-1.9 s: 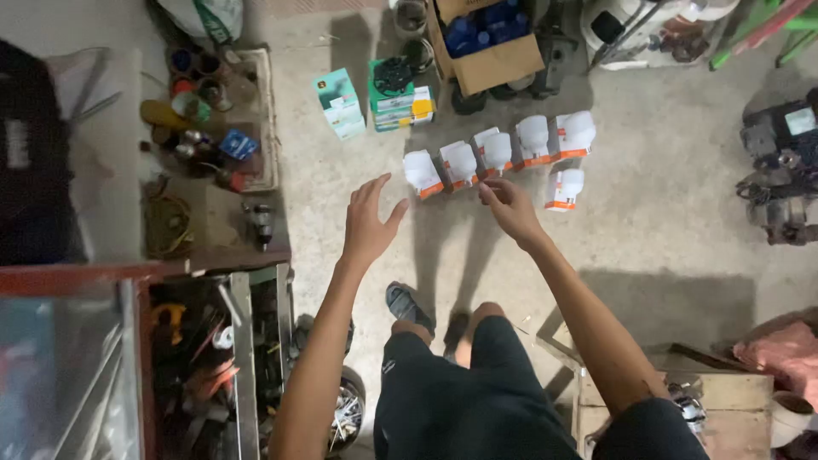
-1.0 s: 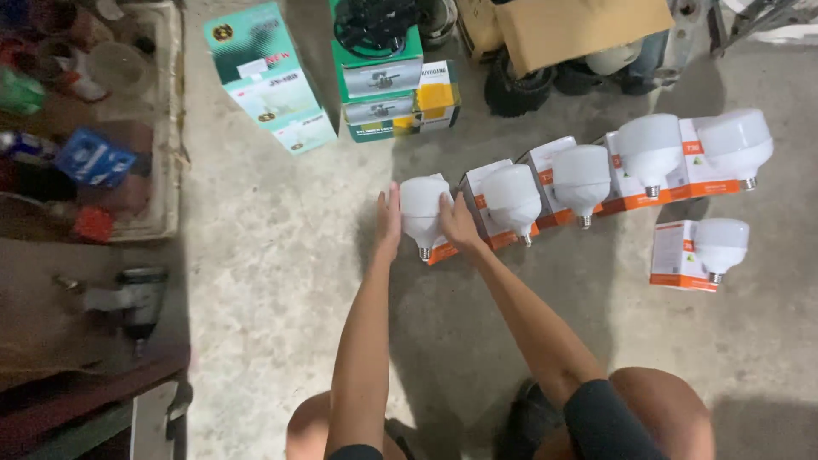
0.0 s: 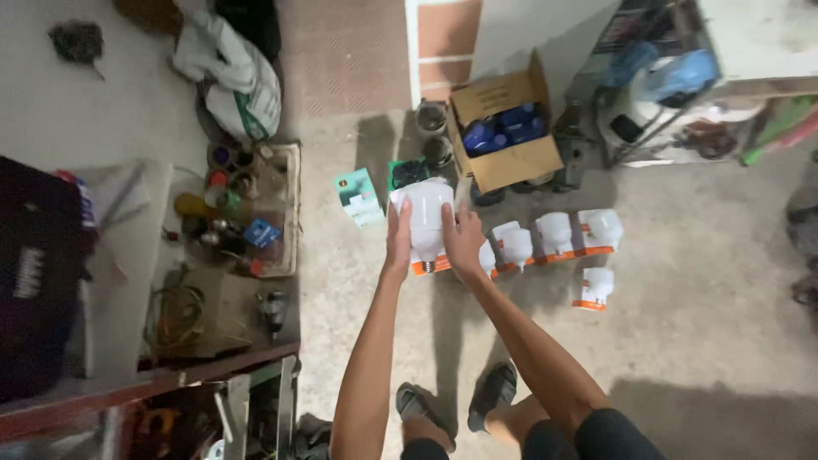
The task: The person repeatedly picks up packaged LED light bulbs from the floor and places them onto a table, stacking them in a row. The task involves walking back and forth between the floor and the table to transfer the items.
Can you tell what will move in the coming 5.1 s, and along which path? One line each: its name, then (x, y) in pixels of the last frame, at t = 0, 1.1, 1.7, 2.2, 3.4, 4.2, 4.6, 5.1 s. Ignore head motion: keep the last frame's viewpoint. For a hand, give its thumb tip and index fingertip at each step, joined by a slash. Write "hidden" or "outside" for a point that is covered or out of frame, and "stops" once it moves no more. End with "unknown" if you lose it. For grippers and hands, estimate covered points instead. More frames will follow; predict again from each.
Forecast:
white LED bulb with orange-white box: (426, 225) (272, 449) outside outside outside outside outside hidden
left hand: (404, 203)/(400, 192) outside outside outside unknown
right hand: (446, 210)/(452, 210) (285, 373)/(287, 355) outside outside outside outside outside outside

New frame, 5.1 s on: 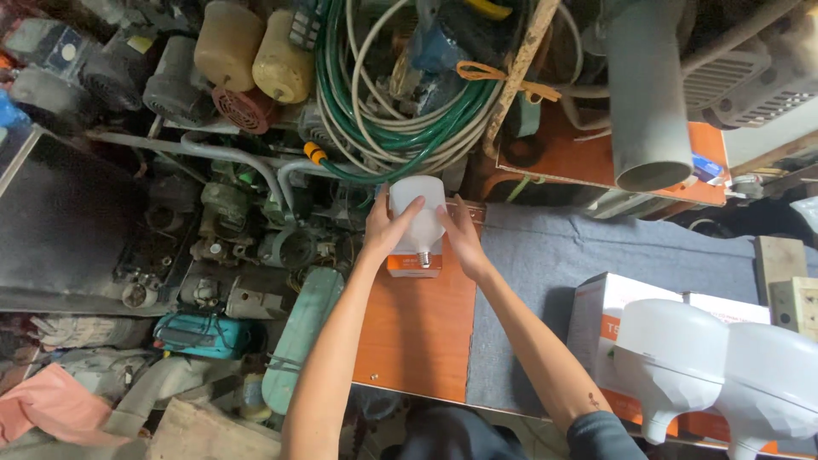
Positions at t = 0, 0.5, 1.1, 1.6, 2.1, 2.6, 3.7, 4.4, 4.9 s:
left hand: (420, 202)/(394, 179) (419, 207)/(398, 190) (409, 209)/(388, 196) (410, 205)/(384, 190) (406, 209)/(375, 194) (425, 213)/(397, 199) (430, 213)/(398, 194) (421, 214)/(384, 191) (427, 218)/(385, 192)
right hand: (441, 208)/(456, 194) (431, 215)/(439, 202) (422, 215)/(439, 199) (430, 218)/(445, 199) (434, 218)/(449, 199) (430, 222)/(436, 204) (432, 222)/(438, 201) (438, 221)/(452, 197) (442, 225)/(446, 204)

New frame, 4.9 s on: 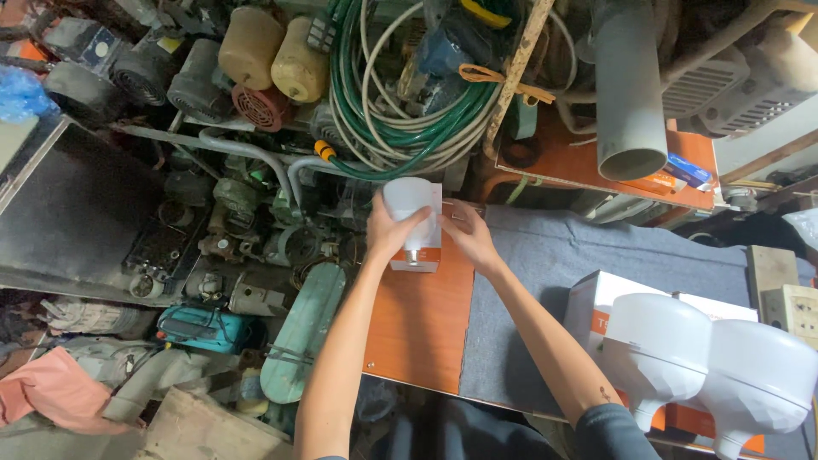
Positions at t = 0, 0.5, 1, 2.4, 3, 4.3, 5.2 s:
white LED bulb with orange-white box: (413, 222) (419, 222) (422, 221) (419, 218) (419, 220) (524, 322) (536, 324)
left hand: (427, 212)/(389, 187) (431, 210)/(395, 184) (428, 210)/(397, 190) (423, 207)/(404, 197) (418, 206)/(409, 206) (535, 323)/(507, 305) (547, 329)/(521, 301)
right hand: (442, 219)/(447, 202) (442, 217)/(447, 202) (444, 217)/(452, 201) (436, 215)/(445, 197) (432, 212)/(430, 210) (551, 331)/(546, 319) (547, 346)/(568, 327)

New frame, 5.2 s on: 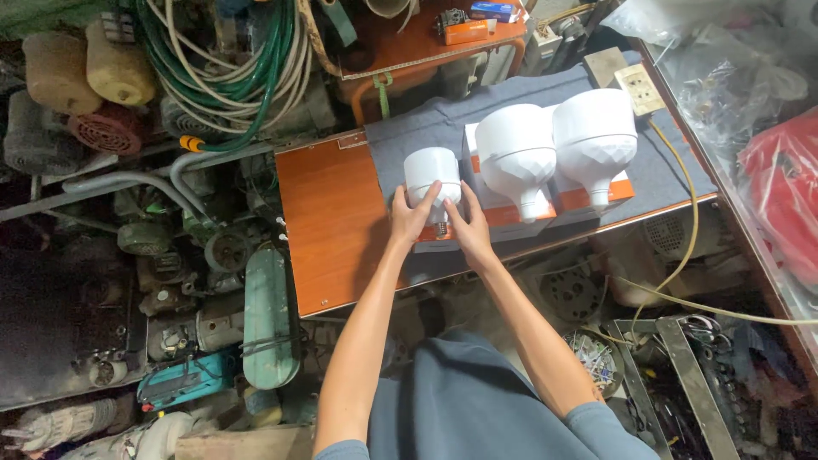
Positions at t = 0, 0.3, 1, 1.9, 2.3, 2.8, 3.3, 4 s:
white LED bulb with orange-white box: (433, 192) (440, 192) (440, 192) (451, 192) stops
left hand: (438, 187)/(417, 182) (449, 189)/(421, 184) (445, 186)/(413, 180) (440, 187)/(417, 184) (433, 201)/(406, 181) (370, 271)/(346, 236) (360, 407)/(290, 404) outside
right hand: (446, 202)/(462, 183) (447, 203)/(467, 182) (460, 224)/(470, 213) (470, 227)/(481, 218) (477, 230)/(488, 215) (402, 271)/(385, 238) (374, 374)/(322, 360) outside

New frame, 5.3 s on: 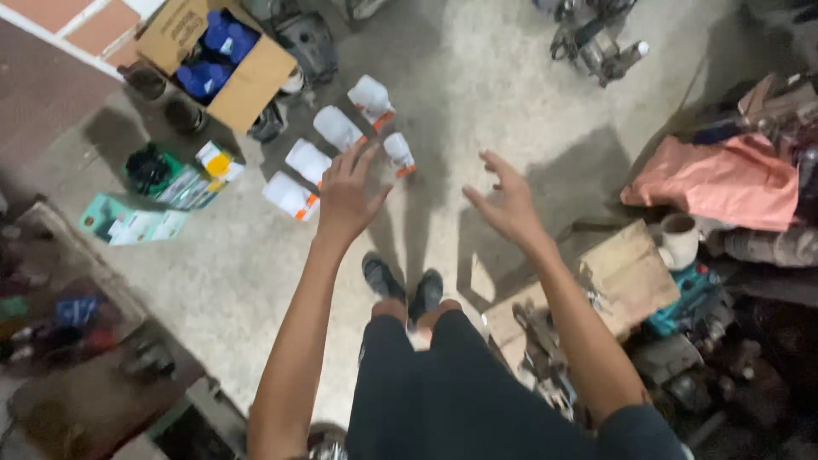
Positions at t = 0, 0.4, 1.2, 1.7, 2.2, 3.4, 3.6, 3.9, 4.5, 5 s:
small white LED bulb with orange-white box: (400, 153) (400, 153) (396, 161) (407, 125) (478, 22) outside outside outside outside outside
left hand: (389, 189)/(375, 145) (389, 156)/(370, 141) (388, 156)/(387, 155) (403, 121)/(395, 113) (472, 1)/outside outside outside outside outside outside
right hand: (466, 190)/(484, 152) (429, 155)/(436, 146) (409, 152)/(400, 157) (426, 125)/(419, 129) (508, 26)/(504, 26) outside outside outside outside outside

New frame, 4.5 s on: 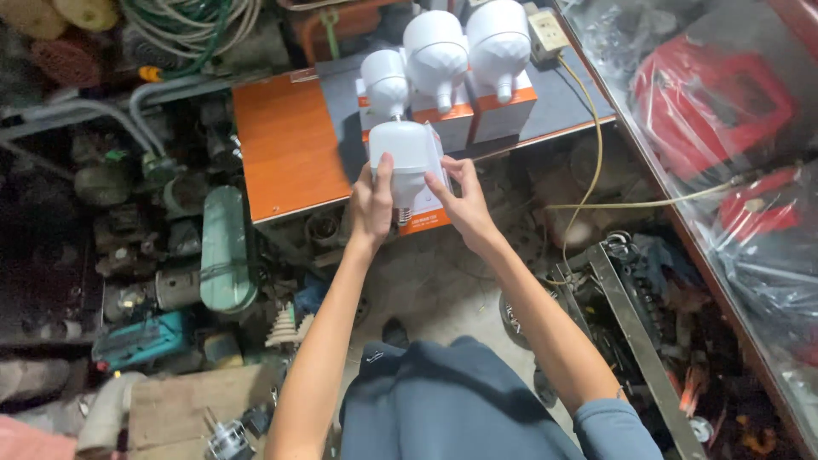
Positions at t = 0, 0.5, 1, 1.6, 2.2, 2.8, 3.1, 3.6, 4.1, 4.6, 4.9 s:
small white LED bulb with orange-white box: (408, 172) (514, 130) (594, 55) (540, 72) (536, 72) (528, 74) (541, 60) stops
left hand: (384, 157)/(390, 160) (511, 104)/(504, 120) (612, 26)/(590, 46) (561, 49)/(528, 77) (557, 48)/(517, 50) (548, 57)/(527, 34) (547, 57)/(529, 35) (548, 56)/(532, 29) (551, 44)/outside (472, 103)/(453, 48) (404, 202)/(362, 156)
right hand: (429, 178)/(439, 168) (532, 136)/(541, 134) (612, 61)/(605, 61) (559, 71)/(552, 69) (553, 76)/(541, 81) (543, 81)/(532, 85) (547, 67)/(543, 62) (554, 51)/(547, 45) (562, 26)/outside (483, 103)/(460, 41) (419, 195)/(365, 143)

